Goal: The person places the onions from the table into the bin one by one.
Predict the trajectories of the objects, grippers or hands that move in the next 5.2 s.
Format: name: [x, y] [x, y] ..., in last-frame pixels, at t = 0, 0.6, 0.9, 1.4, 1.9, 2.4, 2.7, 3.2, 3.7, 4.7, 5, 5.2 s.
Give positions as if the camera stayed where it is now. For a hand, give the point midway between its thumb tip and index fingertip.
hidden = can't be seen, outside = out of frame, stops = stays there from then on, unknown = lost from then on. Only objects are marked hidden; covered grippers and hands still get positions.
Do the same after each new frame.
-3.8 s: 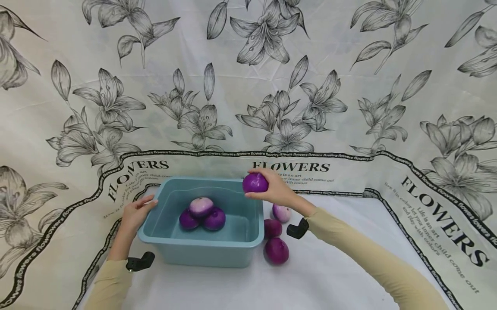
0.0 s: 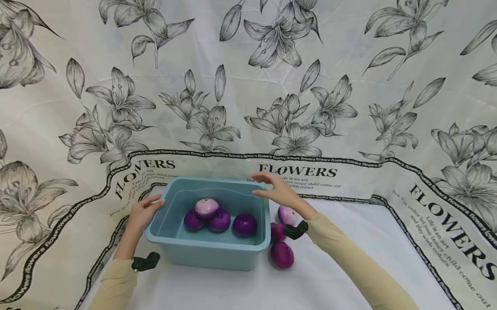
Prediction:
magenta onion: [281, 255] [281, 255] [281, 255] [281, 255] [281, 255] [282, 254] [281, 255] [280, 254] [283, 253] [288, 210] [279, 193] [269, 186]
right hand: [260, 184] [290, 196] [290, 216] [290, 234] [286, 246] [284, 254] [283, 254] [281, 255] [283, 253] [286, 211] [277, 195] [268, 189]

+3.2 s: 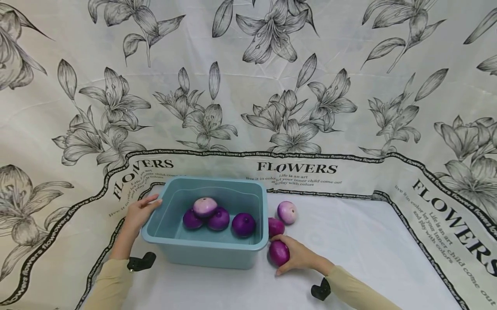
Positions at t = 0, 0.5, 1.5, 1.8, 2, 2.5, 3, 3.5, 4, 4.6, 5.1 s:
magenta onion: [279, 252] [282, 252] [286, 208] [276, 192] [266, 185] [237, 179] [217, 187] [219, 199] [224, 207] [228, 211] [233, 211]
right hand: [280, 254] [282, 252] [284, 209] [275, 194] [265, 188] [236, 182] [218, 190] [221, 202] [228, 211] [233, 213] [233, 209]

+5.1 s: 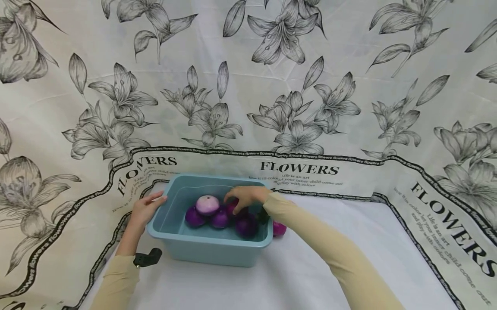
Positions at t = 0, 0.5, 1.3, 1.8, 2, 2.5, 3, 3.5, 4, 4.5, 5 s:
pale lilac onion: [293, 211] [293, 211] [293, 211] [293, 211] [293, 211] [292, 208] [291, 208] [286, 206] [287, 206] [291, 192] [281, 167]
right hand: [237, 207] [243, 194] [278, 180] [291, 198] [292, 203] [297, 206] [297, 208] [292, 206] [291, 205] [295, 189] [283, 166]

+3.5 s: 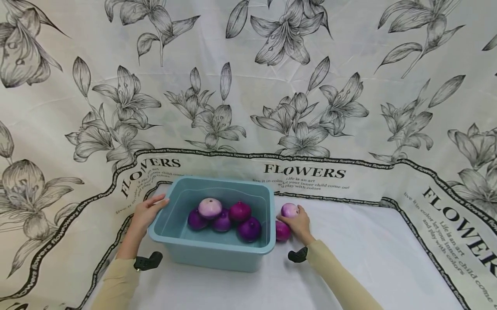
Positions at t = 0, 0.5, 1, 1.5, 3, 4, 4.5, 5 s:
pale lilac onion: [290, 211] [290, 210] [295, 197] [284, 171] [197, 198] [188, 204] [191, 236] [191, 236]
right hand: [297, 210] [295, 208] [299, 193] [287, 169] [203, 198] [196, 200] [200, 201] [205, 186]

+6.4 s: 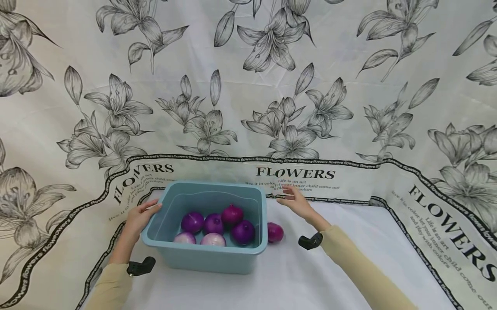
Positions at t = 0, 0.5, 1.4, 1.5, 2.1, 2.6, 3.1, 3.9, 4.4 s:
magenta onion: [275, 232] [275, 232] [272, 229] [272, 229] [272, 229] [275, 234] [282, 225] [275, 191] [236, 191]
right hand: [288, 191] [291, 215] [271, 227] [271, 227] [271, 229] [275, 232] [283, 224] [274, 191] [238, 193]

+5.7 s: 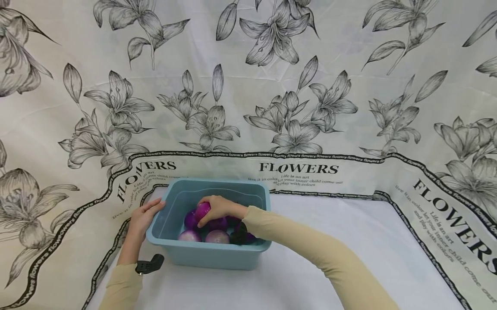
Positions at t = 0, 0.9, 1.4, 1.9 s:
magenta onion: [203, 212] [199, 224] [202, 231] [206, 234]
right hand: [207, 216] [205, 228] [209, 224] [219, 207]

